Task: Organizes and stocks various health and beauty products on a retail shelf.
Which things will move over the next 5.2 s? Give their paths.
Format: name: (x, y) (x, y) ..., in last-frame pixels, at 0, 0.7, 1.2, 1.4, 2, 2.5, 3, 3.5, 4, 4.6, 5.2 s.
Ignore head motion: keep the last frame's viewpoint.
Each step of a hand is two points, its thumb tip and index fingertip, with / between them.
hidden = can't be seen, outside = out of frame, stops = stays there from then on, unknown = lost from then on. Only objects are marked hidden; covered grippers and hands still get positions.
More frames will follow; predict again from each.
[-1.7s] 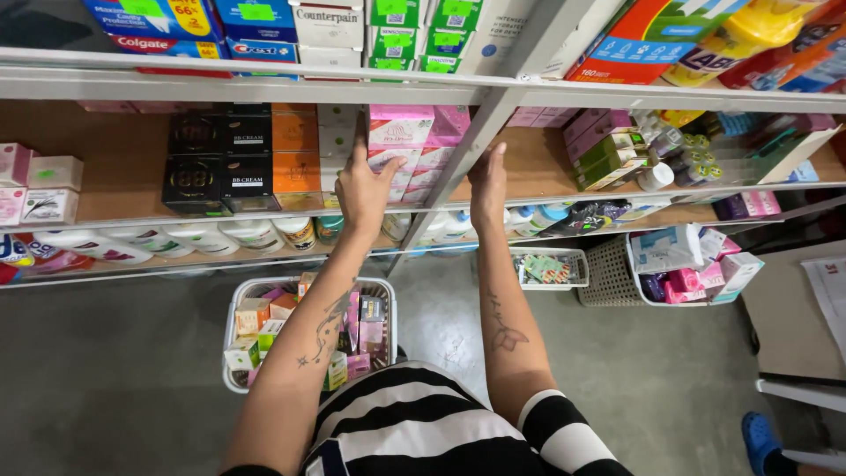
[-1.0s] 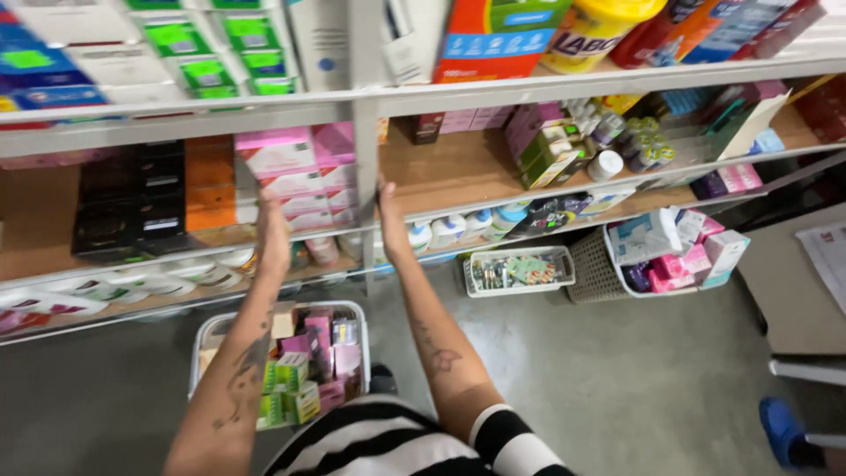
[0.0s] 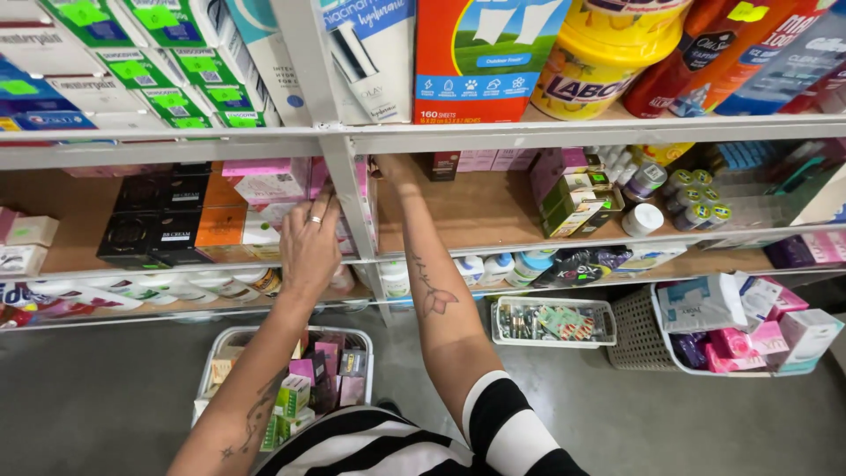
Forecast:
pink and white carton: hidden hidden (400, 176) (399, 173) (393, 176) (392, 174) (382, 169) (331, 175) (324, 183) stops
left hand: (330, 230)/(335, 198) (326, 230)/(334, 194) (329, 228)/(336, 194) (327, 228)/(335, 197) (325, 230)/(332, 195) (283, 232)/(266, 216) (254, 190)/(252, 167) (270, 188)/(262, 167) (229, 197)/(265, 169) (238, 199)/(264, 181) (269, 200)/(285, 189)
right hand: (368, 131)/(373, 131) (406, 121)/(403, 115) (447, 151)/(424, 142) (441, 147)/(419, 138) (422, 151)/(427, 124) (436, 151)/(418, 132) (411, 146)/(399, 134) (379, 174)/(377, 156) (421, 190)/(392, 153) (408, 196)/(390, 188) (401, 184)/(385, 182)

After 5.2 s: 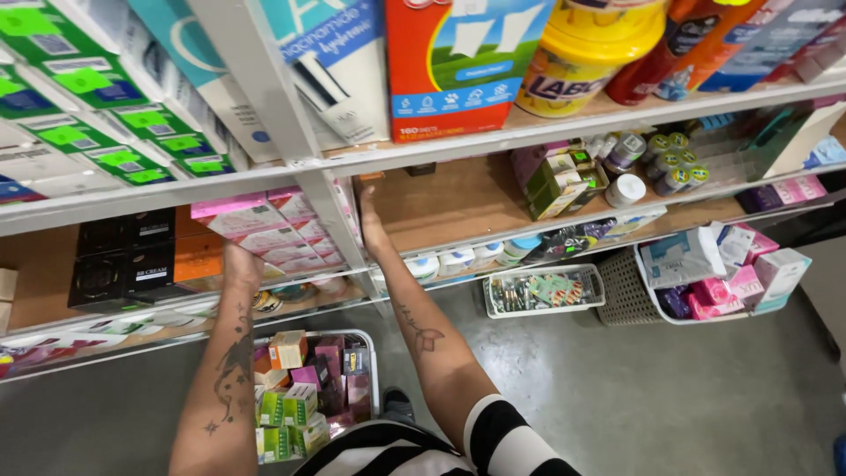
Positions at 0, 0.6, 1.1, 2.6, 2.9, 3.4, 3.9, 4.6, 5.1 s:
green and white Garnier box: hidden hidden hidden (330, 390) (296, 391) (211, 363) (169, 329) (223, 217) hidden
left hand: (234, 219)/(250, 206) (198, 238)/(217, 215) (325, 362)/(332, 347) (289, 447)/(304, 459) (281, 432)/(289, 437) (214, 383)/(198, 355) (158, 323)/(179, 303) (232, 219)/(206, 191) (266, 167)/(266, 163)
right hand: (372, 189)/(355, 186) (400, 209)/(387, 194) (269, 425)/(270, 411) (335, 399)/(329, 365) (304, 399)/(298, 374) (227, 346)/(241, 323) (193, 341)/(215, 303) (223, 276)/(233, 235) (265, 238)/(280, 200)

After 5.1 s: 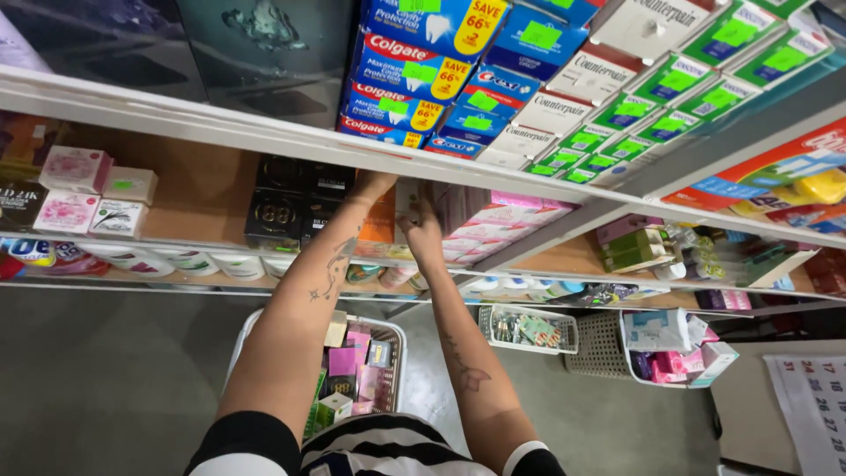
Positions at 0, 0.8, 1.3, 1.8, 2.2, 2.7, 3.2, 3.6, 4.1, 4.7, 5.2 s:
green and white Garnier box: (309, 380) (309, 380) (309, 380) (309, 380) (309, 380) (330, 388) (317, 374) (332, 315) (377, 250) (389, 247) (420, 205)
left hand: (406, 151)/(401, 146) (401, 157)/(396, 154) (380, 166)/(379, 152) (259, 370)/(263, 364) (282, 415)/(290, 424) (302, 441)/(305, 445) (306, 388)/(303, 381) (311, 311)/(315, 300) (373, 272)/(352, 233) (385, 271)/(364, 224) (407, 222)/(393, 176)
right hand: (401, 219)/(421, 187) (401, 208)/(416, 180) (401, 211)/(408, 184) (347, 345)/(345, 335) (344, 377)/(343, 367) (332, 377)/(343, 366) (337, 369)/(339, 350) (330, 334)/(342, 282) (378, 290)/(421, 239) (396, 285)/(423, 246) (400, 263)/(429, 227)

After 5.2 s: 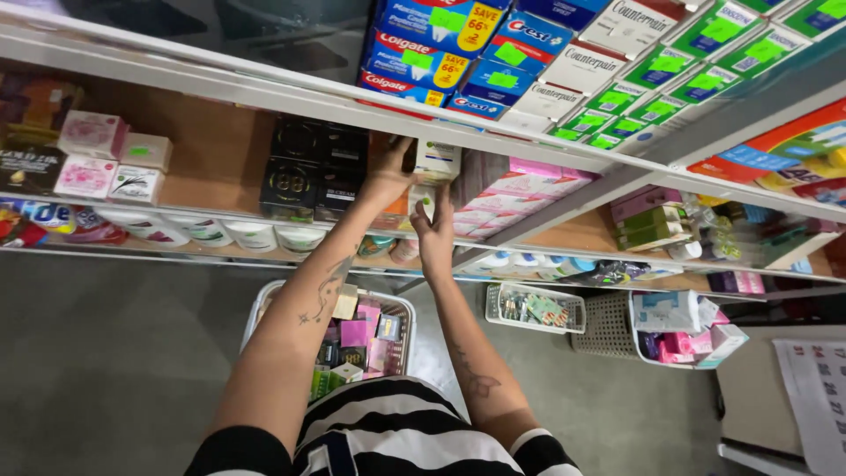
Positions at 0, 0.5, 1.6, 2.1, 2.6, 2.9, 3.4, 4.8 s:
left hand: (422, 178)/(410, 130) (426, 182)/(414, 132) (422, 176)/(415, 155) (401, 176)/(419, 155) (285, 267)/(291, 271) (295, 364)/(294, 364) (325, 395)/(324, 400) (325, 380)/(311, 371)
right hand: (415, 216)/(445, 181) (409, 215)/(446, 179) (428, 201)/(436, 161) (429, 207)/(425, 168) (422, 205)/(418, 172) (351, 303)/(345, 294) (352, 361)/(358, 336) (318, 364)/(330, 336)

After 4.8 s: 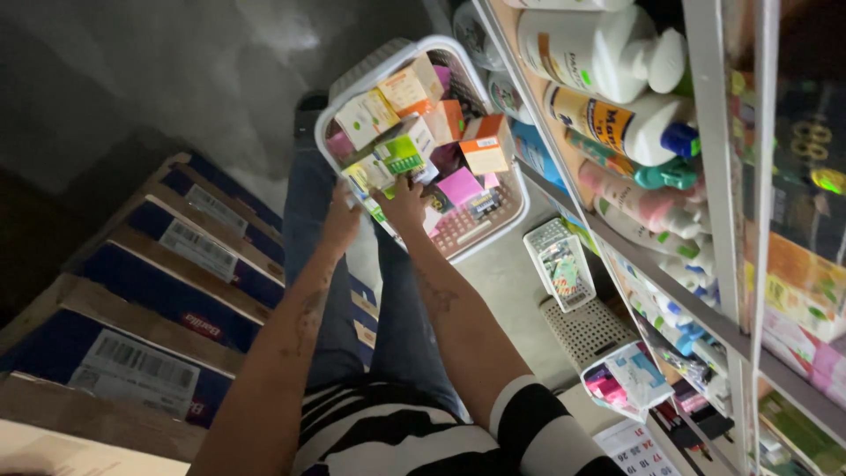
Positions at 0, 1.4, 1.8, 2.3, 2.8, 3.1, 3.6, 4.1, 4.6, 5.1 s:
green and white Garnier box: (379, 202) (670, 268) outside outside outside outside outside outside outside outside
left hand: (360, 206)/(351, 185) (599, 168)/(608, 170) (809, 264)/(783, 216) outside (814, 286)/outside (776, 263)/outside (754, 248)/(807, 216) (758, 243)/(794, 214) (766, 251)/outside (729, 231)/(804, 197)
right hand: (372, 194)/(401, 172) (708, 328)/(757, 238) (769, 350)/outside outside (820, 337)/outside (779, 320)/outside (706, 294)/(787, 291) (698, 287)/(786, 283) (733, 315)/(843, 320) (713, 305)/(830, 304)

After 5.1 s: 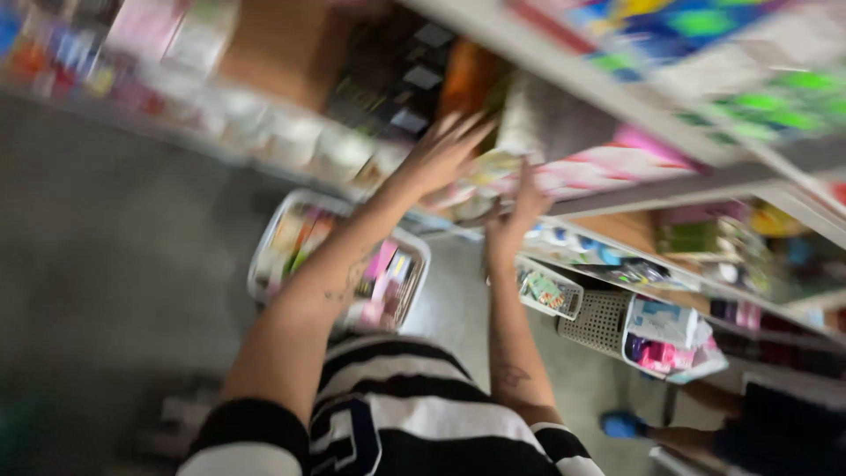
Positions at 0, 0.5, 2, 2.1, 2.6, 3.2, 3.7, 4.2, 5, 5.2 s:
green and white Garnier box: hidden (318, 259) (361, 160) (378, 143) (519, 122) (563, 99) (539, 120) (539, 120) hidden hidden
left hand: (471, 163)/(480, 128) (292, 259)/(290, 261) (371, 193)/(331, 137) (373, 169)/(362, 129) (511, 166)/(489, 92) (544, 109)/(543, 69) (548, 66)/(546, 52) (545, 70)/(541, 53) (520, 88)/(523, 77) (469, 122)/(473, 98)
right hand: (498, 204)/(523, 166) (365, 267)/(363, 258) (375, 187)/(406, 138) (401, 188)/(434, 135) (506, 161)/(548, 138) (540, 156)/(584, 123) (510, 150)/(556, 118) (513, 152)/(558, 119) (505, 158)/(553, 118) (470, 181)/(495, 139)

